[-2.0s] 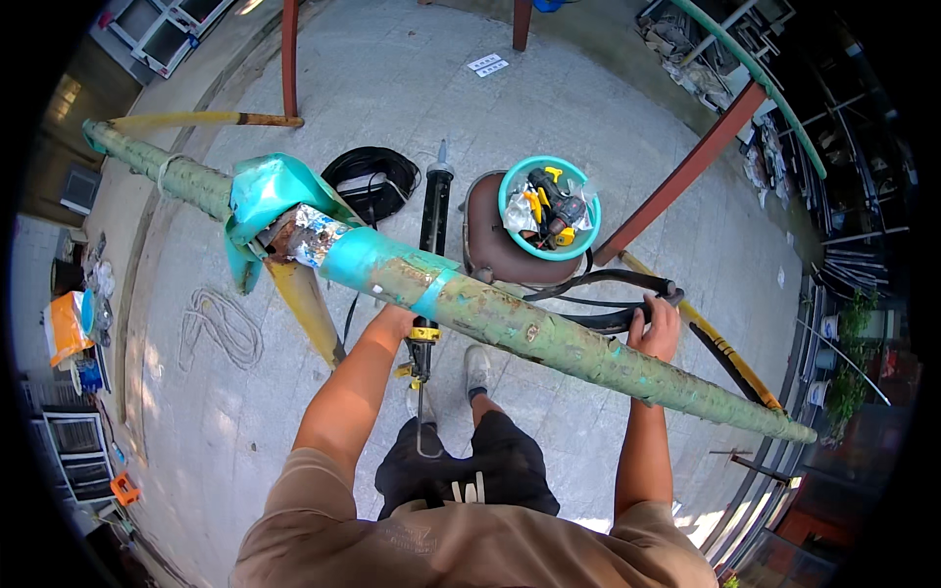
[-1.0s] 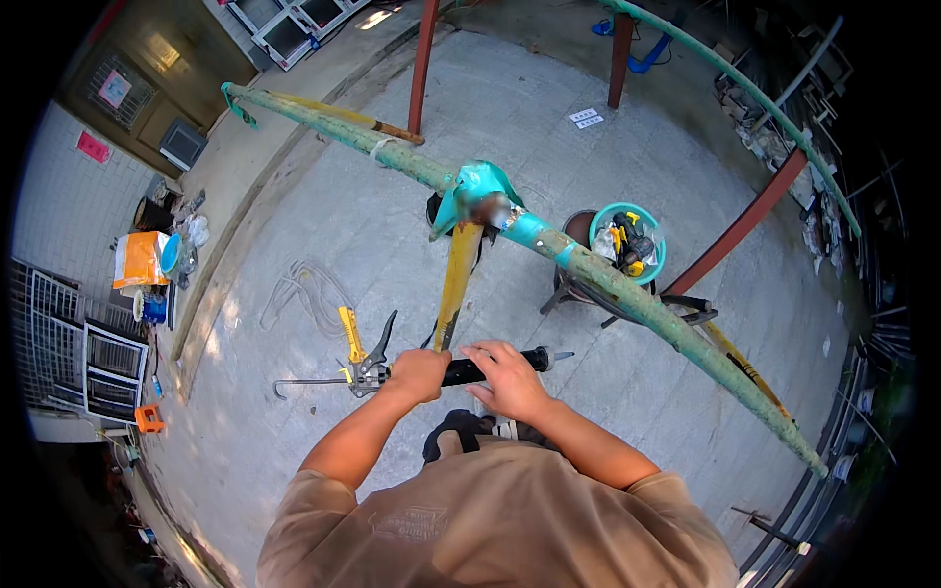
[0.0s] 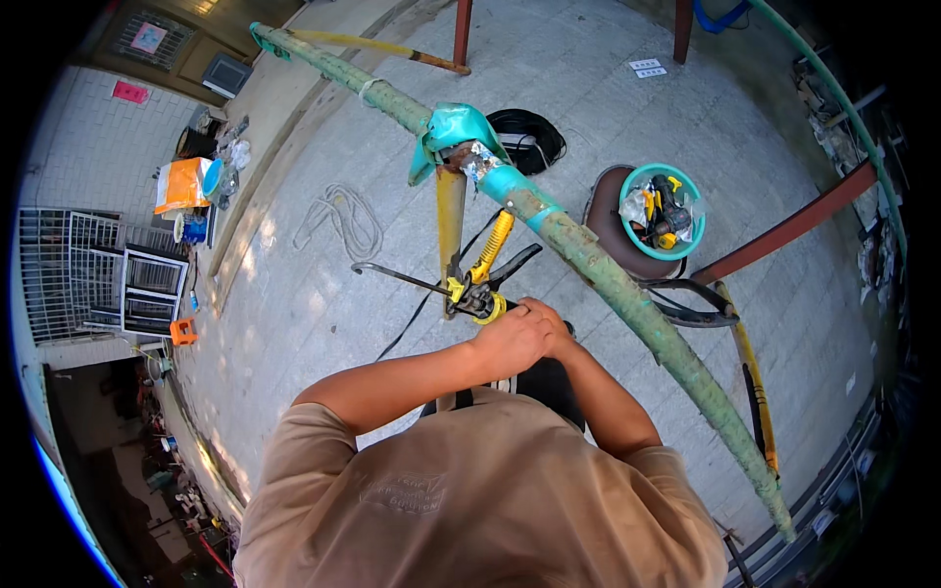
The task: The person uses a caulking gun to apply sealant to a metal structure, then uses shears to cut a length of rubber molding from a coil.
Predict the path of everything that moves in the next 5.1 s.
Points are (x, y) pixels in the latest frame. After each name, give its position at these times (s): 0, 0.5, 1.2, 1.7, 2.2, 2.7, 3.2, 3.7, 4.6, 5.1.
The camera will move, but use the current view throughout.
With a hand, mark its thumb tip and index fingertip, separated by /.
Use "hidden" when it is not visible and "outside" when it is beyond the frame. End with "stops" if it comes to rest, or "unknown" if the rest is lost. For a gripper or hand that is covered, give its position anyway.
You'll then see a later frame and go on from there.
black and yellow caulking gun: (484, 303) (555, 319) (531, 326) (524, 318) (572, 331) (575, 296) (590, 274) (601, 268) hidden hidden
left hand: (532, 352)/(537, 339) (469, 386)/(473, 370) (493, 358)/(491, 321) (510, 305)/(512, 302) (570, 317)/(568, 313) (431, 350)/(433, 346) (406, 395)/(410, 395) (413, 416)/(418, 415) (405, 451)/(413, 449) (378, 472)/(385, 468)
right hand: (517, 333)/(515, 312) (573, 354)/(572, 333) (554, 348)/(549, 329) (517, 337)/(531, 319) (535, 314)/(548, 309) (559, 288)/(571, 291) (573, 263)/(582, 272) (541, 311)/(554, 304) (467, 301)/(473, 299) (379, 326)/(385, 324)

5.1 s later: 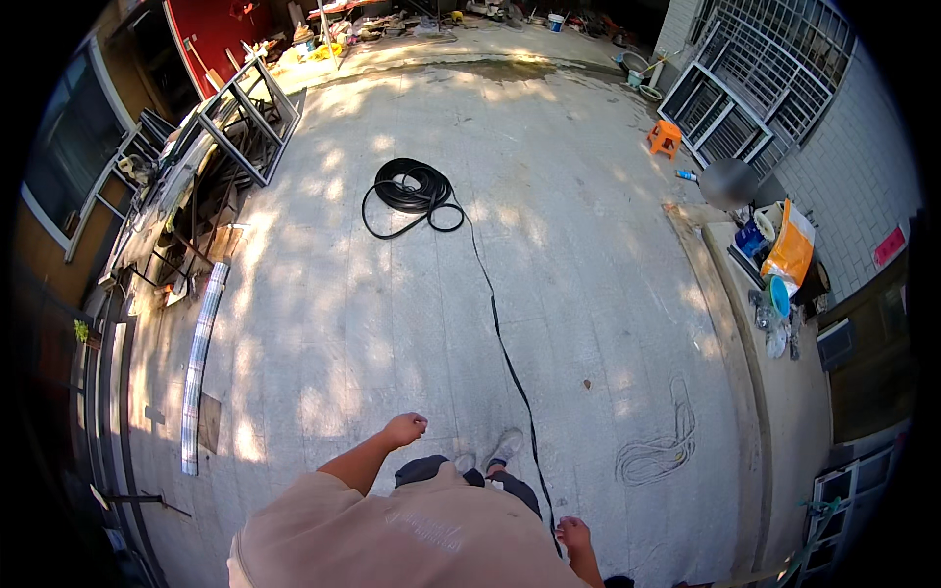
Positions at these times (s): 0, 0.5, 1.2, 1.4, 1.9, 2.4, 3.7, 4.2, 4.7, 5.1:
left hand: (432, 426)/(432, 426) (406, 415)/(410, 424) (412, 278)/(414, 287) (424, 245)/(425, 253) (480, 254)/(478, 259) (478, 195)/(480, 203) (458, 132)/(459, 138) (490, 150)/(493, 155) (515, 128)/(516, 130) (494, 142)/(492, 147)
right hand: (569, 522)/(566, 524) (608, 430)/(609, 436) (603, 355)/(604, 358) (605, 339)/(607, 342) (614, 219)/(615, 223) (611, 215)/(611, 218) (520, 94)/(522, 99) (472, 87)/(475, 89) (413, 100)/(414, 102) (432, 116)/(428, 122)

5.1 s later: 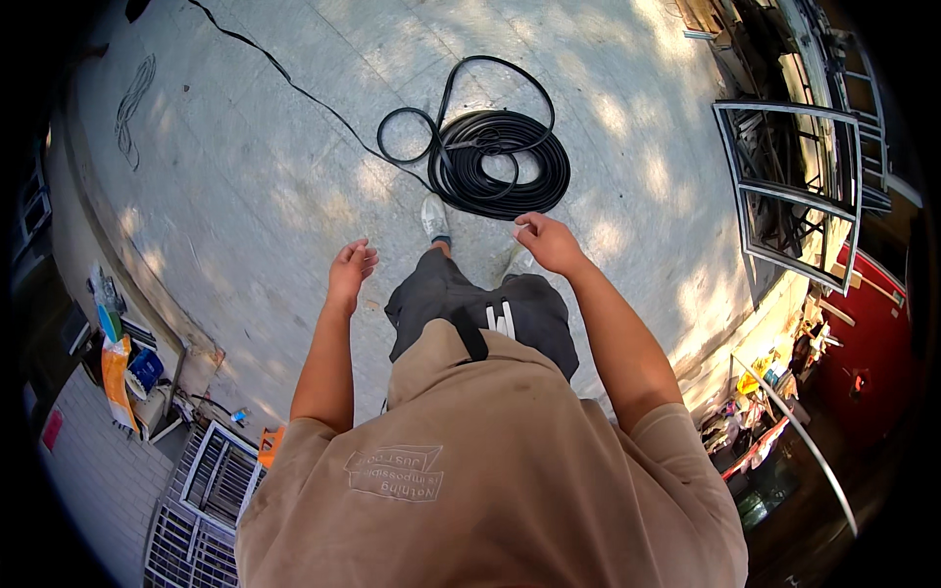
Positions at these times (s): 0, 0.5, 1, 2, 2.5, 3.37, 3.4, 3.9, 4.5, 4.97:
black-handled metal shears: (470, 144) (470, 144) (470, 144) (476, 156) (469, 202) (483, 205) (486, 205) (496, 228) (440, 295) (644, 321)
large coil of black rubber molding: (500, 165) (500, 165) (500, 165) (500, 165) (500, 165) (483, 142) (484, 144) (498, 170) (542, 172) (575, 183)
left hand: (363, 249)/(369, 245) (435, 277)/(439, 274) (493, 234)/(496, 233) (478, 204)/(480, 205) (476, 202)/(480, 202) (480, 178)/(493, 173) (483, 176)/(498, 170) (489, 190)/(499, 178) (475, 284)/(468, 231) (647, 350)/(670, 308)
right hand: (519, 235)/(524, 225) (555, 211)/(560, 209) (526, 182)/(530, 172) (490, 177)/(497, 172) (525, 156)/(528, 165) (608, 206)/(611, 196) (614, 215)/(615, 205) (656, 288)/(658, 277) (615, 275)/(606, 258) (632, 276)/(621, 253)

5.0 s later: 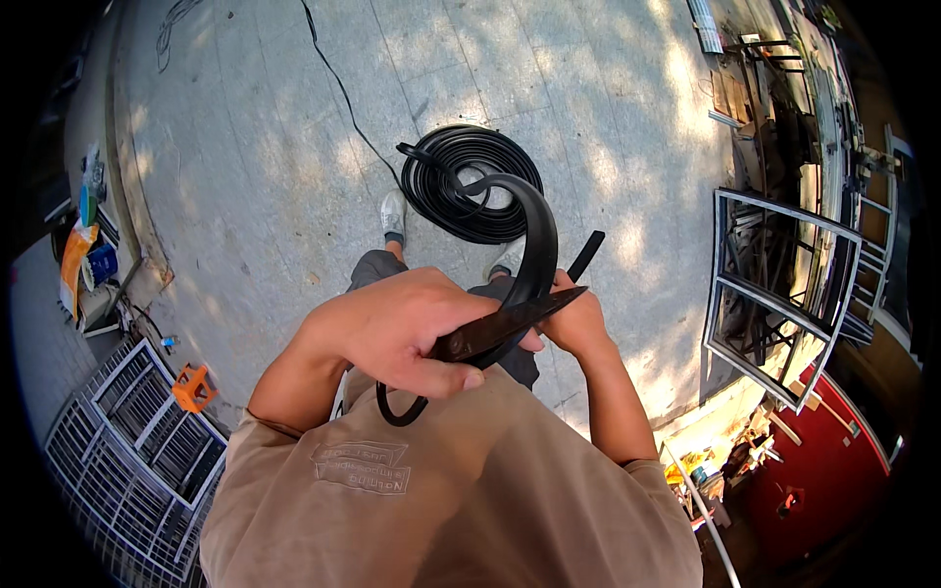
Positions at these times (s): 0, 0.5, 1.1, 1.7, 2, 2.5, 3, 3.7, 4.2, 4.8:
black-handled metal shears: (468, 341) (435, 261) (445, 198) (428, 238) (407, 239) (416, 231) (410, 225) (425, 226) (431, 233) (431, 232)
left hand: (474, 382)/(525, 345) (467, 251)/(490, 231) (467, 179)/(470, 175) (439, 229)/(441, 225) (414, 229)/(416, 230) (417, 221)/(414, 222) (410, 213)/(410, 213) (427, 216)/(426, 214) (434, 226)/(432, 222) (433, 224)/(431, 219)
right hand: (545, 318)/(540, 290) (537, 316)/(541, 301) (475, 276)/(480, 260) (532, 198)/(535, 205) (489, 187)/(490, 191) (487, 194)/(499, 193) (464, 198)/(476, 194) (448, 192)/(455, 202) (454, 191)/(454, 210) (449, 196)/(456, 211)

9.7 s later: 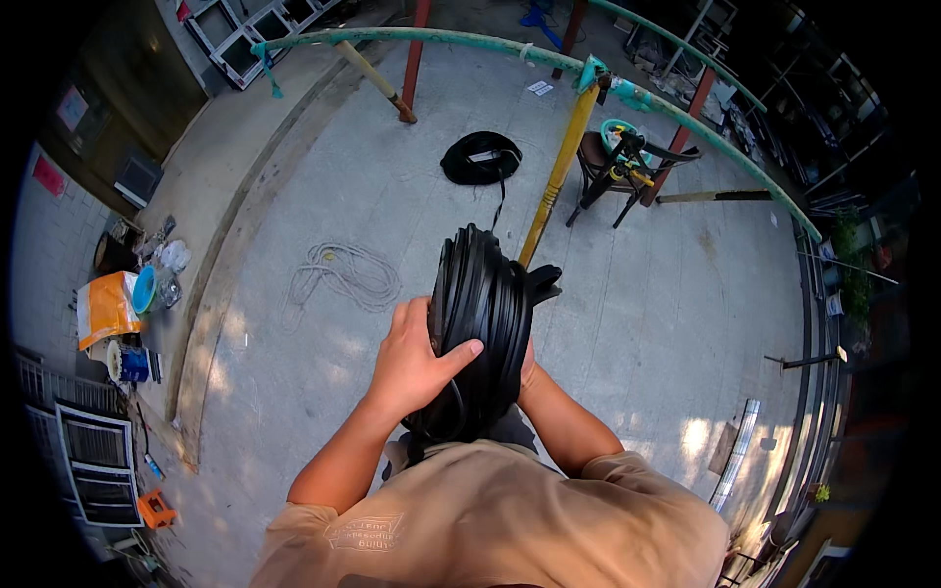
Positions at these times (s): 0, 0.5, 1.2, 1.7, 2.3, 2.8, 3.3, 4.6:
black-handled metal shears: (435, 341) (349, 194) (259, 106) (201, 102) (178, 75) (212, 35) (273, 2) outside
large coil of black rubber molding: (478, 331) (392, 186) (287, 103) (223, 95) (195, 71) (226, 39) (282, 11) (412, 0)
left hand: (475, 345)/(438, 306) (382, 184)/(350, 174) (276, 97)/(263, 99) (214, 92)/(204, 97) (189, 67)/(182, 75) (220, 31)/(219, 34) (275, 3)/(282, 0) outside
right hand: (508, 302)/(472, 300) (418, 173)/(386, 179) (304, 94)/(285, 102) (233, 88)/(219, 97) (202, 65)/(192, 70) (239, 34)/(231, 35) (296, 11)/(290, 8) (420, 13)/(425, 10)

